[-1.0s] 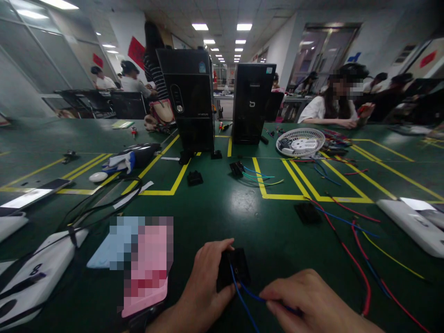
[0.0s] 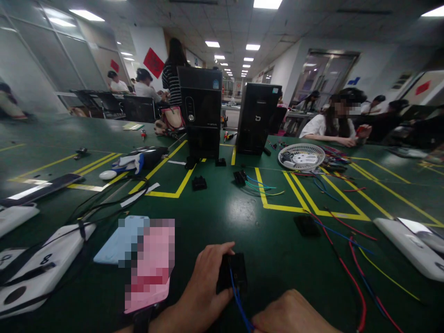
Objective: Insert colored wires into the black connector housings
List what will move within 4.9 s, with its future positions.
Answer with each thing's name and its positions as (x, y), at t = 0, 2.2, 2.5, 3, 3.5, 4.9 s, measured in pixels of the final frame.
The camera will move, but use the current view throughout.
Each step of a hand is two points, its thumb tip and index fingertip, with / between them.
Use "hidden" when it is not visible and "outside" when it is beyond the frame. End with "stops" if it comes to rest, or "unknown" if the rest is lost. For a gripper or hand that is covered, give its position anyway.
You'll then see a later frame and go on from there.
blue wire: (248, 323) hidden hidden (262, 302) (260, 305) (257, 297)

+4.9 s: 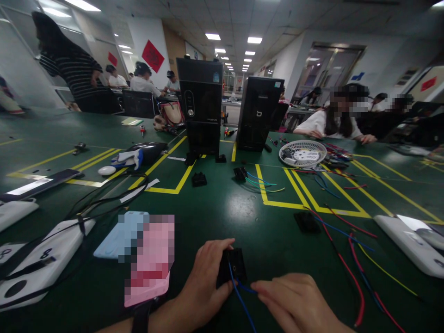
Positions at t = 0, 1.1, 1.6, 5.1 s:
blue wire: (257, 292) (255, 307) (257, 309) hidden
right hand: (272, 291)/(256, 288) (267, 311)/(254, 315) (264, 311)/(264, 331) unknown

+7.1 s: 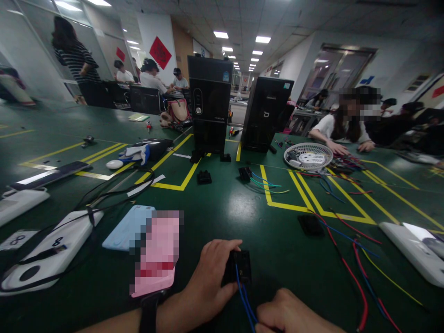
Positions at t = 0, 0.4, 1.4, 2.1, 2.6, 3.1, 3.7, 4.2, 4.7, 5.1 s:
blue wire: (254, 318) (255, 310) (258, 313) (256, 315) (256, 316) (260, 309) (260, 307) (256, 316) (256, 321) (261, 309)
right hand: (260, 330)/outside (254, 316)/outside (255, 320)/outside (253, 319)/outside (255, 321)/outside (260, 314)/outside (260, 313)/outside (260, 323)/outside (264, 332)/outside (264, 320)/outside

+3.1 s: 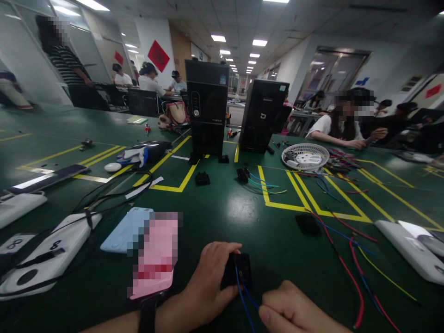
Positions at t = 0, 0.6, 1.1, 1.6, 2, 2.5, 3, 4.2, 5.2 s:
blue wire: (257, 308) (257, 306) (254, 315) (254, 320) (258, 308) (254, 322) (254, 320) (256, 314) (249, 315)
right hand: (257, 312)/outside (257, 312)/outside (258, 322)/outside (261, 332)/outside (262, 319)/outside outside (262, 329)/outside (257, 323)/(286, 331) (253, 324)/outside

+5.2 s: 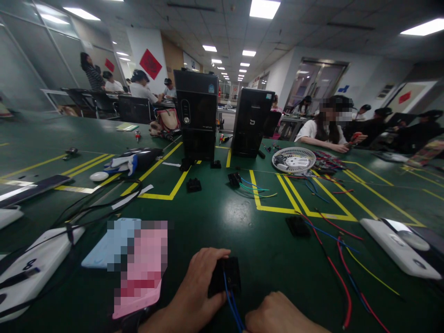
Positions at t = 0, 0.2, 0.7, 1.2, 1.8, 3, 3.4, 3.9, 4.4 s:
blue wire: (241, 324) (242, 318) (241, 306) (239, 304) (239, 312) (239, 316) stops
left hand: (222, 290)/(230, 256) (223, 291)/(231, 258) (227, 288)/(231, 256) (225, 289)/(230, 256) (224, 290)/(230, 256) (223, 290)/(229, 257) (229, 293)/(232, 257) (224, 287)/(231, 271) (221, 288)/(229, 266)
right hand: outside (246, 329)/outside (247, 313)/(249, 324) (245, 315)/(238, 307) (248, 316)/(242, 311) (245, 326)/outside (245, 329)/outside outside (248, 332)/(238, 320)

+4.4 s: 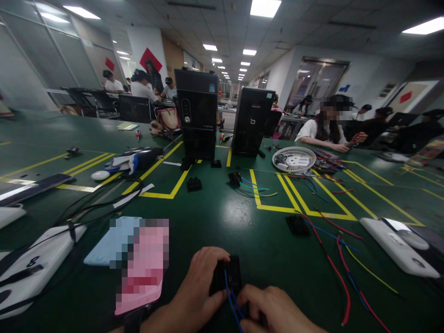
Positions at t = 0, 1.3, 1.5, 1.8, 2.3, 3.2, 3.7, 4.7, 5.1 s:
blue wire: (241, 314) (255, 318) (256, 319) (258, 320) (267, 315) (281, 310) (320, 298) hidden hidden
left hand: (221, 285)/(229, 263) (231, 283)/(229, 247) (229, 282)/(229, 247) (229, 280)/(229, 246) (230, 281)/(226, 243) (223, 285)/(227, 247) stops
right hand: (248, 329)/(238, 317) (236, 297)/(230, 291) (238, 293)/(230, 288) (239, 293)/(231, 286) (250, 290)/(241, 283) (266, 257)/(259, 262) (313, 218)/(310, 220) (311, 229)/(309, 228) (311, 231)/(307, 232)

